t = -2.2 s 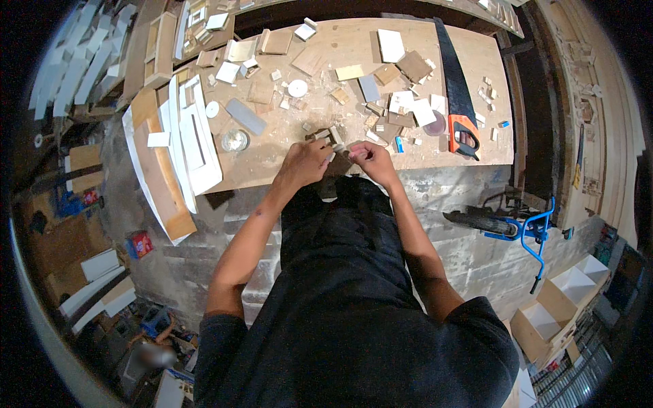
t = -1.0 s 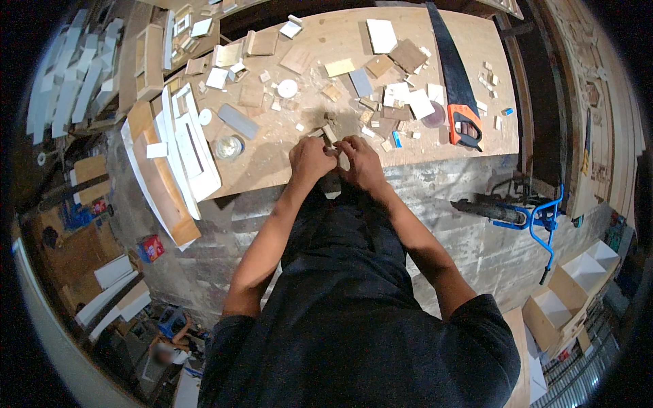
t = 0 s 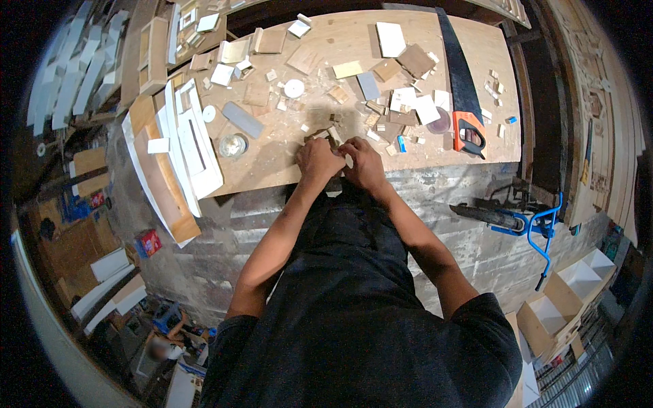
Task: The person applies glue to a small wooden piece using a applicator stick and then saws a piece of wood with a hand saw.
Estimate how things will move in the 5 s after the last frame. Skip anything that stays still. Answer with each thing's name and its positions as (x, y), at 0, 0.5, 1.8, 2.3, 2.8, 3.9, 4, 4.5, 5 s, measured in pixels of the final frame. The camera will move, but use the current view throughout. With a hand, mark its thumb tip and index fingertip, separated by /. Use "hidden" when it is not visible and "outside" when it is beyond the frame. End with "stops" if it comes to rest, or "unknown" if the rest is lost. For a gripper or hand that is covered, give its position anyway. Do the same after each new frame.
left hand: (338, 154)/(327, 153) (340, 153)/(326, 156) (315, 169)/(310, 134) (313, 169)/(311, 135) (315, 170)/(312, 135) (314, 169)/(311, 134) (314, 169)/(308, 131) (301, 192)/(303, 167) (115, 286)/(97, 267)
right hand: (347, 162)/(343, 150) (347, 160)/(346, 148) (332, 158)/(341, 151) (330, 157)/(340, 151) (329, 156)/(340, 152) (329, 155)/(341, 150) (330, 155)/(341, 150) (335, 157)/(347, 151) (340, 159)/(356, 153)

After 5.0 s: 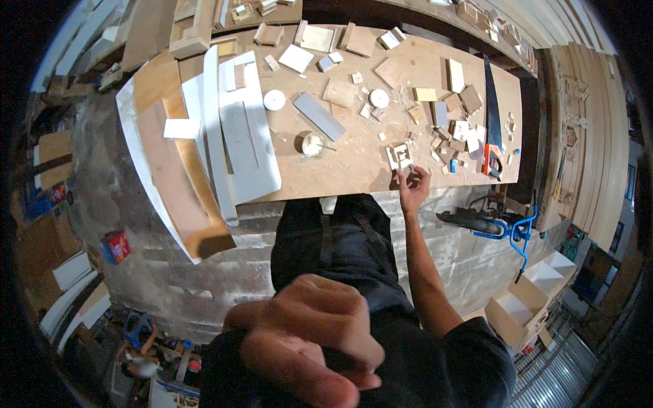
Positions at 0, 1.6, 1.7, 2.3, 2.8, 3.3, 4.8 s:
small wooden frame assembly: (399, 156) (395, 155) (394, 155) (397, 155) (409, 152) stops
long white wooden strip: (215, 136) (215, 136) (215, 136) (215, 136) (215, 136) (215, 136) (233, 138)
left hand: (372, 382)/(354, 379) (389, 336)/(397, 304) (388, 337)/(396, 304) (362, 339)/(382, 305) outside outside (225, 92)/(210, 82)
right hand: (402, 172)/(415, 168) (386, 166)/(409, 156) (386, 166)/(409, 156) (387, 165)/(410, 157) (402, 165)/(425, 154) (407, 165)/(426, 148) (397, 164)/(425, 156)

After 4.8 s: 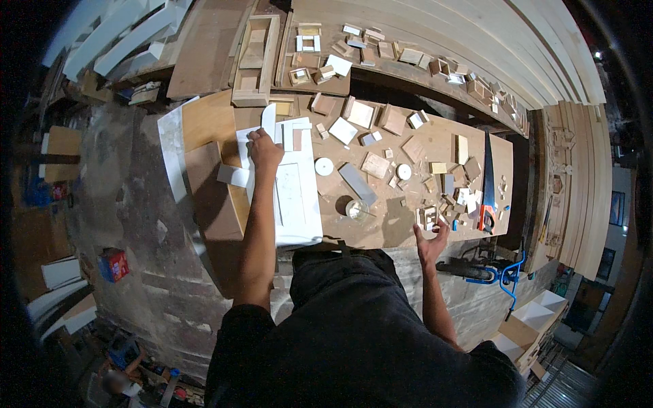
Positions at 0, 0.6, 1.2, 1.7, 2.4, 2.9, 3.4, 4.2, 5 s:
small wooden frame assembly: (428, 218) (427, 219) (420, 203) (439, 192) (426, 194) (426, 195) (424, 198) (433, 188) (427, 186)
long white wooden strip: (271, 189) (264, 186) (249, 197) (266, 226) (276, 228) (278, 229) (275, 228) (279, 224) (266, 232)
narrow flat white panel: (290, 194) (290, 194) (290, 194) (290, 194) (290, 194) (290, 194) (293, 194) (300, 193) (307, 192)
left hand: (274, 147)/(260, 133) (268, 144)/(249, 139) (249, 155)/(240, 148) (277, 187)/(262, 178) (281, 182)/(248, 182) (281, 179)/(248, 182) (275, 180)/(254, 180) (278, 182)/(254, 179) (264, 190)/(250, 192)
right hand: (415, 226)/(437, 220) (415, 227)/(435, 221) (409, 214)/(430, 203) (427, 200)/(448, 193) (414, 205)/(436, 196) (415, 204)/(436, 196) (414, 209)/(433, 200) (423, 197)/(442, 189) (417, 197)/(436, 186)

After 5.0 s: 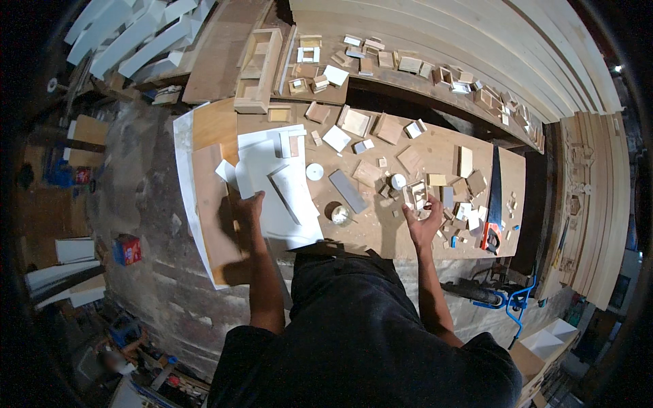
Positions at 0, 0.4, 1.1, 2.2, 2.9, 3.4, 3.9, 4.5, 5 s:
small wooden frame assembly: (416, 196) (411, 194) (413, 197) (423, 204) (428, 211) (428, 212) (417, 201) (411, 194) (403, 193)
long white wooden strip: (260, 231) (260, 230) (279, 181) (293, 177) (305, 181) (286, 173) (274, 273) (272, 272) (285, 261)
white L-shaped cutout piece: (291, 139) (291, 139) (291, 139) (328, 143) (340, 157) (335, 160) stops
left hand: (262, 191)/(250, 192) (257, 190)/(243, 191) (300, 149)/(282, 152) (322, 158)/(310, 152) (333, 168)/(322, 158) (317, 148)/(300, 136) (263, 237)/(277, 241) (284, 230)/(264, 229) (273, 246)/(280, 245)
right hand: (405, 207)/(427, 196) (400, 206)/(422, 194) (404, 209)/(425, 198) (411, 215)/(432, 206) (416, 221)/(437, 214) (416, 221)/(437, 214) (408, 212)/(428, 201) (401, 206)/(422, 194) (396, 206)/(417, 192)

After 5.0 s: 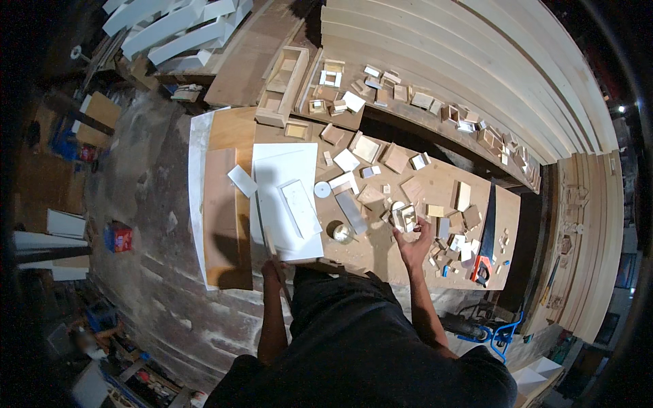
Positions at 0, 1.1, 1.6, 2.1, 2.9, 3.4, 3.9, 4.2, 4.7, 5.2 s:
small wooden frame assembly: (404, 218) (326, 168) (274, 153) (270, 149) stops
long white wooden strip: (280, 273) (281, 297) (282, 300) (280, 300) (279, 302) (280, 302) (276, 298) (276, 283) (331, 226) (383, 242)
left hand: (270, 256)/(277, 257) (278, 281)/(280, 279) (281, 284)/(283, 281) (282, 284)/(285, 287) (276, 282)/(282, 287) (274, 280)/(280, 283) (279, 274)/(282, 273) (267, 275)/(274, 272) (270, 276)/(268, 259) (254, 194)/(241, 161)
right hand: (396, 230)/(416, 219) (323, 183)/(340, 161) (274, 166)/(289, 146) (270, 161)/(287, 143) (275, 163)/(285, 142) (282, 264)/(284, 254) (271, 268)/(268, 261) (277, 251)/(277, 249) (398, 175)/(387, 175) (483, 238)/(475, 232)

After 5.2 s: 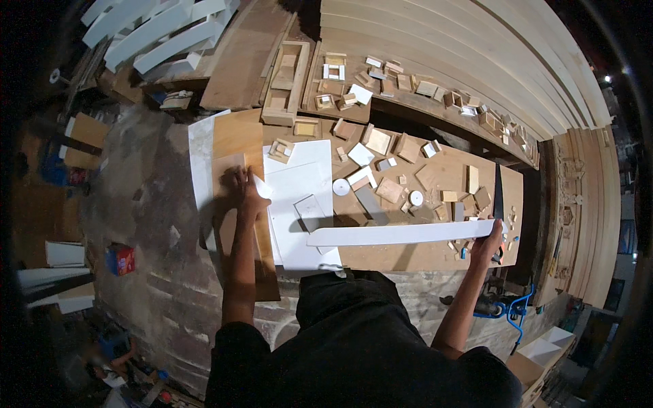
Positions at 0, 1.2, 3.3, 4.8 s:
long white wooden strip: (406, 234) (471, 208) (467, 258) (455, 271)
small white rectangular block: (261, 187) (284, 222) (429, 208) (429, 208)
left hand: (267, 198)/(250, 166) (297, 237)/(282, 206) (427, 249)/(429, 238) (410, 239)/(409, 240)
right hand: (501, 220)/(492, 215) (523, 268)/(517, 258) (512, 275)/(504, 260) (462, 284)/(461, 275)

